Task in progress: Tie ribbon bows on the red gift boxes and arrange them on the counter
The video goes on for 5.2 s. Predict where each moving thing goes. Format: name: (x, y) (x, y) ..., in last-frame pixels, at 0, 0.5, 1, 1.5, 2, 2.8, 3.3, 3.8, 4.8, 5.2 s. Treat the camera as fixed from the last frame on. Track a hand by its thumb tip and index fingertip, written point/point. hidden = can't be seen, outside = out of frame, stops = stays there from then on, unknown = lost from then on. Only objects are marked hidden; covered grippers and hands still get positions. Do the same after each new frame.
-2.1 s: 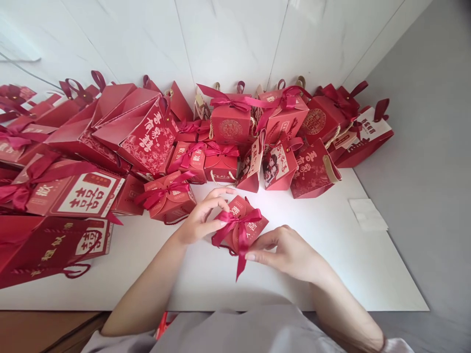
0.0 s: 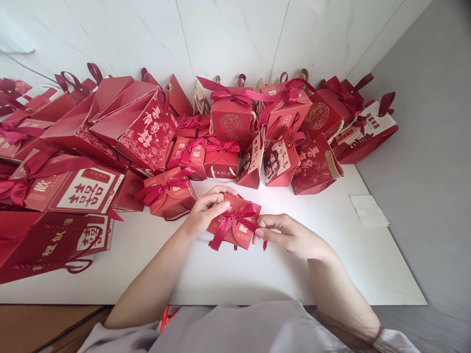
small red gift box with ribbon bow: (235, 221) (236, 221) (233, 223) (239, 228) (240, 229) (243, 234) (242, 235) (243, 227) (245, 225) (247, 226)
left hand: (229, 203)/(217, 215) (230, 201)/(220, 215) (228, 203)/(221, 216) (229, 208)/(227, 205) (239, 235)/(226, 226) (231, 234)/(217, 241) (235, 235)/(223, 237) (227, 226)/(222, 236) (230, 222)/(237, 223) (229, 227)/(240, 228)
right hand: (257, 231)/(260, 243) (259, 234)/(275, 242) (259, 241)/(266, 249) (275, 215)/(274, 221) (257, 210)/(258, 221) (256, 220)/(261, 234) (250, 239)/(256, 236) (255, 215)/(257, 234) (252, 213)/(258, 224) (255, 209)/(264, 225)

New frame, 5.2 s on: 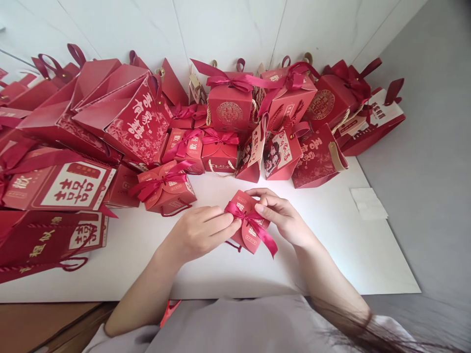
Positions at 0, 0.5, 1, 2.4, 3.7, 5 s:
left hand: (229, 223)/(239, 224) (226, 223)/(238, 227) (218, 209)/(199, 230) (217, 231)/(209, 242) (224, 230)/(208, 234) (220, 236)/(203, 237)
right hand: (255, 204)/(265, 220) (255, 206)/(263, 222) (255, 208)/(258, 224) (258, 214)/(267, 223) (258, 225)/(262, 230) (261, 207)/(265, 224)

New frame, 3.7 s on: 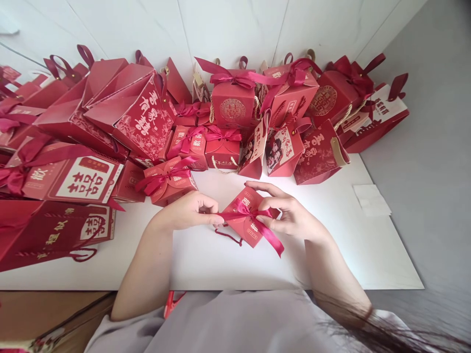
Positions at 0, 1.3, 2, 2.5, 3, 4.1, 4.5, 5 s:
left hand: (226, 222)/(211, 227) (223, 229)/(206, 229) (218, 208)/(216, 202) (248, 216)/(242, 203) (247, 223)/(233, 215) (244, 210)/(233, 218) (243, 201)/(240, 214) (232, 206)/(222, 202)
right hand: (260, 218)/(264, 223) (263, 200)/(267, 217) (262, 203)/(267, 214) (264, 208)/(265, 218) (262, 208)/(269, 219) (266, 208)/(272, 219) (267, 201)/(271, 215) (261, 212)/(264, 219)

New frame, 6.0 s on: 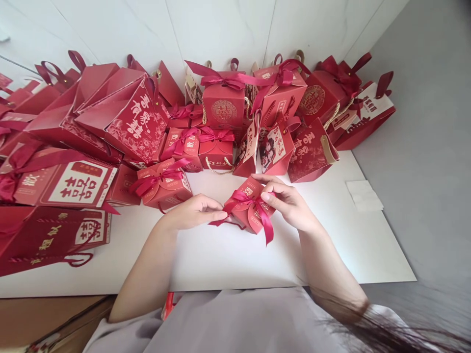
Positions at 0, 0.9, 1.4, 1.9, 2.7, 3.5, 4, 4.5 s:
left hand: (229, 217)/(228, 224) (225, 212)/(217, 218) (224, 222)/(211, 226) (229, 215)/(223, 226) (244, 212)/(242, 215) (242, 226)/(245, 226) (228, 213)/(214, 224) (223, 209)/(211, 221)
right hand: (261, 195)/(264, 205) (261, 195)/(268, 205) (261, 198)/(270, 207) (259, 198)/(264, 208) (257, 198)/(262, 206) (260, 193)/(265, 205) (260, 195)/(264, 209) (265, 202)/(273, 213)

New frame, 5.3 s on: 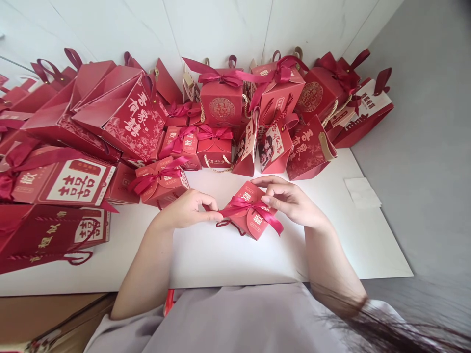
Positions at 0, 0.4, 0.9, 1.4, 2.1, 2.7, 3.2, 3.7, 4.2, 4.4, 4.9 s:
small red gift box with ribbon bow: (249, 210) (249, 215) (248, 215) (247, 214) (242, 213) (241, 215) (239, 215) (240, 214) (239, 215) (237, 207) (236, 207)
left hand: (222, 219)/(212, 223) (246, 205)/(244, 203) (249, 210)/(244, 212) (248, 210)/(243, 211) (229, 216)/(230, 209) (231, 208)/(227, 215) (233, 201)/(228, 210) (229, 200)/(221, 207) (230, 197)/(222, 202) (227, 191)/(222, 198) (225, 193)/(216, 201)
right hand: (263, 199)/(271, 209) (255, 204)/(262, 212) (255, 199)/(261, 208) (255, 194)/(261, 206) (240, 253)/(237, 252) (251, 226)/(243, 217) (238, 212)/(240, 212) (251, 203)/(249, 197) (266, 213)/(269, 230) (262, 215)/(268, 223) (262, 218)/(268, 223)

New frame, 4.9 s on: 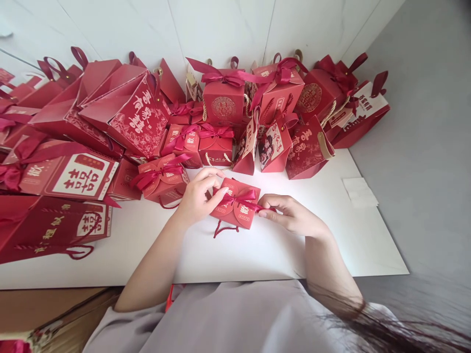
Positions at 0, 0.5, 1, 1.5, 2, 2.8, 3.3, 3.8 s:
small red gift box with ribbon bow: (235, 203) (235, 204) (234, 205) (234, 204) (235, 202) (234, 203) (234, 202) (241, 211)
left hand: (225, 189)/(216, 197) (225, 190)/(216, 200) (225, 187)/(210, 201) (225, 186)/(210, 201) (225, 186)/(211, 201) (222, 181)/(221, 197) (224, 189)/(216, 200) (231, 200)/(223, 211)
right hand: (261, 213)/(266, 219) (266, 190)/(266, 197) (258, 206)/(261, 218) (260, 209)/(257, 200) (261, 204)/(261, 193) (261, 207)/(264, 203) (262, 193)/(262, 198) (251, 200)/(256, 206)

